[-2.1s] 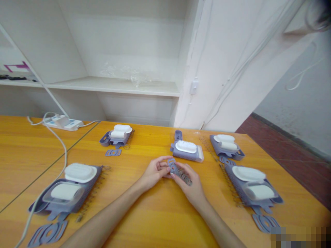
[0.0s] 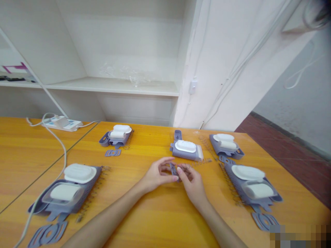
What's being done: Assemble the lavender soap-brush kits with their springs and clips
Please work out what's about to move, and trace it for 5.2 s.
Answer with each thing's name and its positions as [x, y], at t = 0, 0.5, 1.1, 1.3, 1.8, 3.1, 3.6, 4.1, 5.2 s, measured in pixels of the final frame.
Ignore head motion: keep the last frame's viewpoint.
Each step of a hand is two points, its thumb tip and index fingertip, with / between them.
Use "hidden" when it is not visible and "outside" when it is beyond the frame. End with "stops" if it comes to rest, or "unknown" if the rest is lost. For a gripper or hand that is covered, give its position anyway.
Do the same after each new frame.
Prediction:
lavender slotted pusher plate: [174, 170] [168, 163] [159, 162] [158, 161] [178, 160] [210, 162] [217, 165] [207, 155] [199, 156]
metal coil spring: [193, 164] [167, 144] [168, 151] [174, 162] [183, 166] [194, 165] [198, 166] [192, 165] [188, 163]
lavender oval end cap: [177, 135] [177, 135] [177, 135] [177, 135] [177, 135] [168, 136] [164, 157] [170, 165] [173, 172]
left hand: [176, 179]/[175, 160] [171, 166]/[167, 153] [158, 156]/[162, 156] [161, 161]/[165, 160] [165, 147]/[168, 147] [168, 138]/[168, 138] [160, 164]/[165, 168] [171, 174]/[171, 161] [171, 182]/[174, 165]
right hand: [178, 170]/[176, 168] [182, 168]/[179, 162] [187, 173]/[181, 167] [183, 176]/[173, 169] [183, 173]/[179, 163] [184, 171]/[186, 155] [188, 170]/[188, 156] [184, 168]/[207, 157] [181, 166]/[182, 158]

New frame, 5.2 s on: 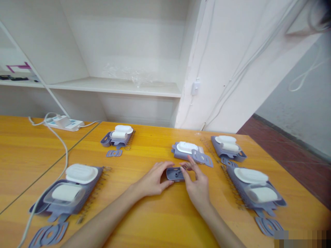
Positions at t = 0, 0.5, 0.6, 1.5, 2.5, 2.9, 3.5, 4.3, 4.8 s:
lavender slotted pusher plate: [202, 158] [186, 153] [184, 154] [178, 160] [182, 164] [182, 169] [190, 162] [163, 133] [164, 145]
metal coil spring: [190, 165] [181, 165] [180, 165] [177, 169] [178, 171] [178, 169] [177, 165] [153, 143] [153, 149]
lavender oval end cap: [175, 174] [176, 174] [176, 174] [176, 175] [175, 174] [174, 175] [170, 167] [142, 154] [140, 154]
left hand: [173, 184]/[176, 166] [173, 183]/[175, 165] [173, 183]/[175, 165] [174, 182]/[176, 163] [174, 182]/[176, 165] [173, 183]/[174, 164] [171, 172]/[169, 163] [141, 147]/[139, 147] [137, 147]/[137, 145]
right hand: [184, 168]/[185, 160] [180, 173]/[179, 163] [180, 173]/[179, 163] [178, 174]/[175, 170] [176, 173]/[175, 169] [180, 172]/[178, 173] [181, 171]/[181, 164] [190, 163]/[198, 155] [190, 163]/[200, 152]

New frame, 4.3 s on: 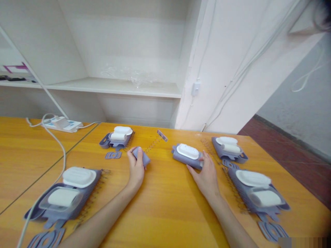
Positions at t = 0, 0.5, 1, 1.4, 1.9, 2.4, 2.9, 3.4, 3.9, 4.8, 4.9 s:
lavender slotted pusher plate: [162, 135] [164, 146] [170, 147] hidden hidden hidden hidden hidden hidden hidden hidden
metal coil spring: [153, 145] [153, 151] [157, 150] [158, 158] hidden hidden hidden hidden hidden hidden hidden
lavender oval end cap: [142, 157] [140, 156] [144, 157] [147, 160] [153, 164] [153, 165] [154, 166] [155, 166] stops
lavender soap box with brush and roller: [188, 156] [189, 157] [188, 158] [183, 162] [177, 167] [175, 167] stops
left hand: [140, 149]/[138, 149] [136, 149]/[136, 147] [139, 149]/[141, 146] [147, 151]/[148, 146] [154, 155]/[156, 149] [155, 156]/[157, 150] [159, 163]/[157, 152] [160, 172]/[156, 152] [169, 181]/[159, 151] [168, 174]/[160, 153] [167, 173]/[160, 153]
right hand: [190, 165]/[198, 157] [191, 166]/[201, 154] [190, 166]/[202, 152] [189, 171]/[196, 154] [184, 177]/[187, 159] [183, 177]/[185, 159] [183, 179]/[183, 161] [182, 181]/[183, 162] [181, 181]/[183, 161] [185, 174]/[185, 159] [186, 172]/[186, 159]

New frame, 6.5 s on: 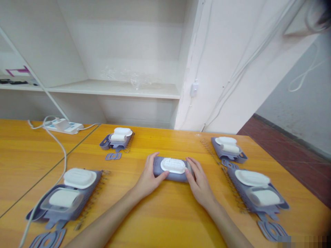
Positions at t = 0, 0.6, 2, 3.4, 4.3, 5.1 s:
lavender oval end cap: [157, 167] [157, 167] [171, 188] [176, 152] [175, 147] [175, 147]
lavender soap box with brush and roller: [174, 169] [174, 169] [173, 167] [175, 141] [175, 137] [175, 137]
left hand: [166, 171]/[160, 154] [166, 171]/[159, 154] [177, 198]/[174, 171] [175, 152]/[177, 146] [176, 155]/[174, 143] [166, 175]/[166, 166]
right hand: [187, 171]/[186, 159] [188, 170]/[187, 159] [184, 174]/[182, 164] [191, 171]/[187, 165] [191, 171]/[187, 165] [194, 168]/[193, 158]

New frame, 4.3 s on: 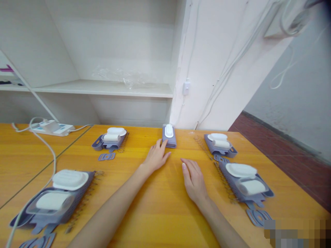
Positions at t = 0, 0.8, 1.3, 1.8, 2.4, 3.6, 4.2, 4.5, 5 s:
lavender soap box shell: [240, 183] [240, 183] [240, 183] [240, 183] [240, 183] hidden [160, 182] [163, 179] [164, 173]
white oval brush head: [241, 169] [241, 169] [241, 169] [233, 165] [223, 159] [188, 162] stops
left hand: [170, 152]/[168, 140] [160, 172]/[160, 163] [160, 172]/[160, 163] [160, 172]/[161, 163] [161, 173]/[161, 163] [163, 177]/[164, 164] [168, 204]/[166, 165] [164, 195]/[161, 159] [162, 187]/[159, 155]
right hand: [184, 166]/[180, 161] [187, 162]/[186, 153] unknown

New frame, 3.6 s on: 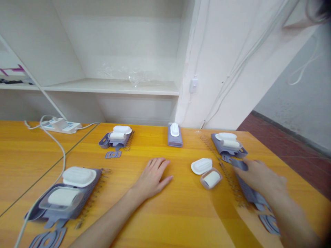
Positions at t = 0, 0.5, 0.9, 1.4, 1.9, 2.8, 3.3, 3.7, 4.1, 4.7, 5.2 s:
lavender soap box shell: hidden [170, 183] [173, 180] [173, 174] [172, 168] [173, 166] [182, 178] [176, 182] [174, 172] stops
clear plastic cover: [211, 179] [211, 179] [211, 179] [211, 179] [209, 178] [206, 176] [214, 171] [204, 174] [206, 174] [210, 176] [208, 179]
white foam roller: [211, 179] [211, 179] [211, 179] [211, 179] [209, 177] [206, 175] [205, 174] [204, 172] [206, 173] [209, 165] [208, 169]
left hand: [171, 177]/[172, 163] [177, 205]/[175, 165] [172, 195]/[168, 159] [170, 187]/[166, 155] [169, 182]/[162, 155] [170, 179]/[163, 154] [176, 225]/[180, 181] [176, 201]/[178, 173] [175, 186]/[174, 165] [174, 185]/[174, 164] unknown

